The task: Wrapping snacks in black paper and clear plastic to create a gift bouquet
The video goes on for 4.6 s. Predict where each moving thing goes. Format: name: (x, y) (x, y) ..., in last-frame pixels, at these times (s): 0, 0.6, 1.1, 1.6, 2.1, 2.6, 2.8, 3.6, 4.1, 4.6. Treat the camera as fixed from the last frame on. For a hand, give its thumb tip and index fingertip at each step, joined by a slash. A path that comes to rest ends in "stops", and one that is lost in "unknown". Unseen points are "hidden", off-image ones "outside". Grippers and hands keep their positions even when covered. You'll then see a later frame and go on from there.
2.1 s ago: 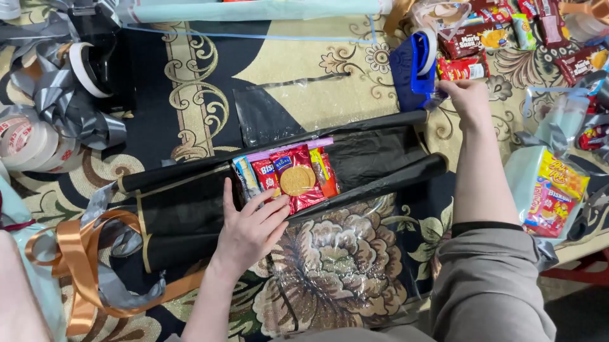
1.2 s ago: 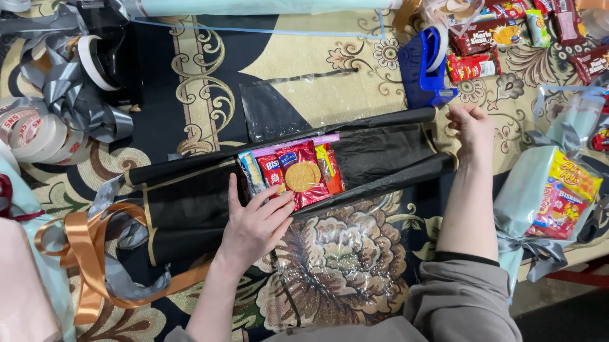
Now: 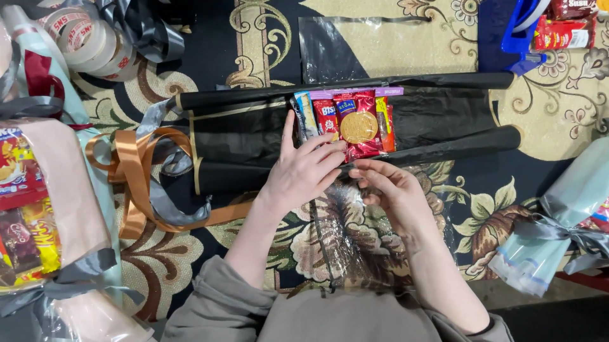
left hand: (342, 167)/(342, 159) (342, 166)/(346, 158) (342, 168)/(347, 158) (315, 180)/(314, 166) (306, 177)/(305, 173) (305, 174)/(292, 180) (304, 171)/(294, 180) (313, 173)/(317, 153) (315, 164)/(315, 147) (316, 134)/(318, 109)
right hand: (365, 174)/(356, 163) (357, 176)/(363, 161) (351, 175)/(363, 171) (346, 175)/(346, 163) (325, 172)/(328, 166) (325, 171)/(330, 169) (326, 170)/(331, 168) (324, 171)/(322, 160) (338, 180)/(323, 159) (331, 184)/(321, 157)

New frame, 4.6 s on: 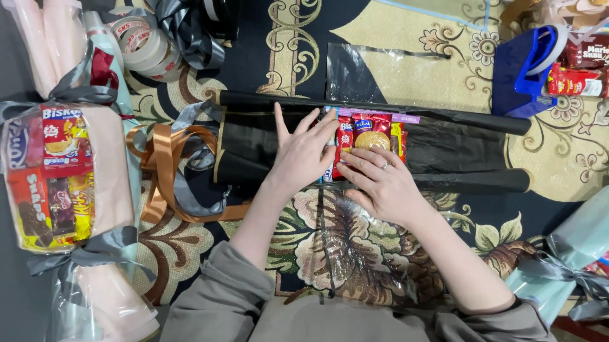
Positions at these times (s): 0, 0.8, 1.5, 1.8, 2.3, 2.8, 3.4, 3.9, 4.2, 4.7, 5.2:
bundle of snack packets: (363, 143) (363, 144) (361, 145) (363, 145) (363, 145) (364, 146) (361, 157) (363, 161) stops
black wrapping paper: (365, 145) (368, 148) (366, 147) (367, 148) (365, 148) (365, 148) (366, 159) (366, 163) stops
left hand: (334, 146)/(337, 124) (337, 134)/(337, 115) (337, 111)/(343, 108) (342, 109)/(346, 105) (366, 105)/(369, 101) (368, 112)/(370, 108) (347, 122)/(351, 118) (347, 123)/(348, 126) (334, 122)/(340, 126) (367, 140)/(365, 137) (371, 153)/(365, 131)
right hand: (342, 193)/(336, 167) (400, 156)/(397, 142) (398, 119)/(400, 114) (403, 118)/(401, 105) (417, 129)/(418, 121) (410, 124)/(408, 121) (417, 135)/(419, 123) (406, 141)/(405, 135) (409, 136)/(405, 138) (412, 138)/(406, 140) (431, 144)/(425, 137)

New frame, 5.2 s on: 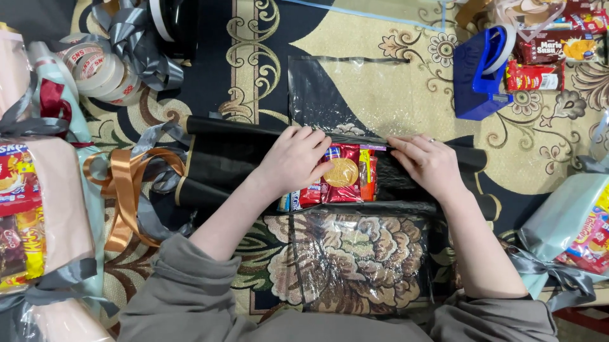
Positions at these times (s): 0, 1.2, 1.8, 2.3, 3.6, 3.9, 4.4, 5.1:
piece of clear tape: hidden hidden (504, 99) (499, 111) (482, 119) (439, 116) (336, 150) (360, 148)
left hand: (335, 163)/(329, 141) (344, 198)/(330, 149) stops
right hand: (393, 149)/(387, 144) (508, 86)/(521, 102) (511, 95)/(513, 100) (503, 112)/(506, 114) (484, 123)/(484, 120) (449, 114)/(444, 106) (358, 160)/(342, 149) (380, 154)/(362, 139)

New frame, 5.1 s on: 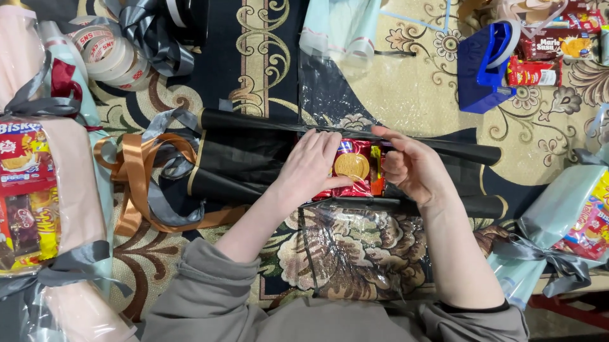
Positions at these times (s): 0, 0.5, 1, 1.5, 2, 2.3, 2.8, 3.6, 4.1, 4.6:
piece of clear tape: (373, 136) (344, 139) (339, 139) (363, 121) (336, 131) (340, 127) (334, 124) hidden hidden hidden
left hand: (352, 183)/(340, 137) (352, 185)/(339, 135) (350, 183)/(338, 138) (352, 182)/(337, 148) (352, 184)/(332, 148) (352, 184)/(335, 147) (351, 182)/(338, 150) (301, 205)/(307, 198) (314, 200)/(311, 200) (319, 193)/(314, 198)
right hand: (394, 141)/(375, 127) (363, 147)/(345, 134) (360, 148)/(344, 136) (370, 126)/(359, 114) (341, 133)/(342, 130) (343, 127)/(346, 126) (337, 127)/(337, 124) (367, 203)/(364, 195) (322, 197)/(325, 195) (386, 163)/(383, 161)

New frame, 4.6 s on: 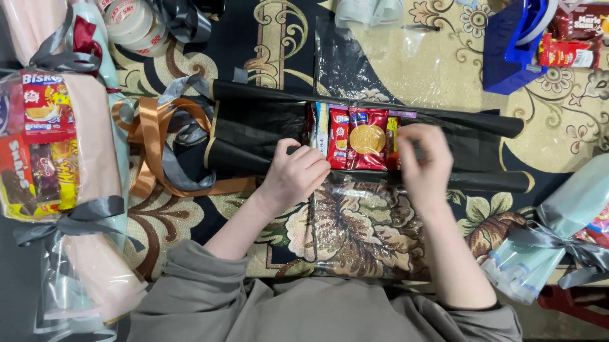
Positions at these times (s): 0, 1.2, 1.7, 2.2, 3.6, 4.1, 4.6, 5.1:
piece of clear tape: hidden hidden (534, 66) (517, 83) (335, 169) (336, 172) (334, 176) hidden
left hand: (329, 165)/(324, 169) (331, 171)/(330, 171) (332, 170)/(331, 169) (331, 170)/(332, 168) (324, 173)/(328, 164) (324, 171)/(327, 167) (329, 172)/(326, 167) (328, 178)/(328, 167)
right hand: (401, 137)/(398, 134) (530, 58)/(538, 61) (541, 59)/(546, 63) (519, 83)/(522, 84) (351, 183)/(351, 164) (339, 183)/(351, 170) (328, 186)/(340, 180) (394, 160)/(390, 154)

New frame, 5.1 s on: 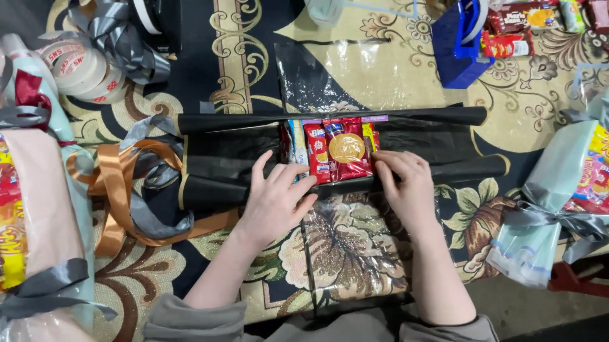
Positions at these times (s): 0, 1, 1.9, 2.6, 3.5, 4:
left hand: (314, 193)/(312, 181) (312, 153)/(297, 136) (313, 152)/(296, 135) (311, 153)/(294, 136) (313, 155)/(297, 138) (306, 153)/(297, 136)
right hand: (377, 163)/(371, 158) (389, 148)/(377, 142) (385, 149)/(386, 150) (385, 151)/(379, 145) (376, 154)/(372, 148) (378, 147)/(367, 139)

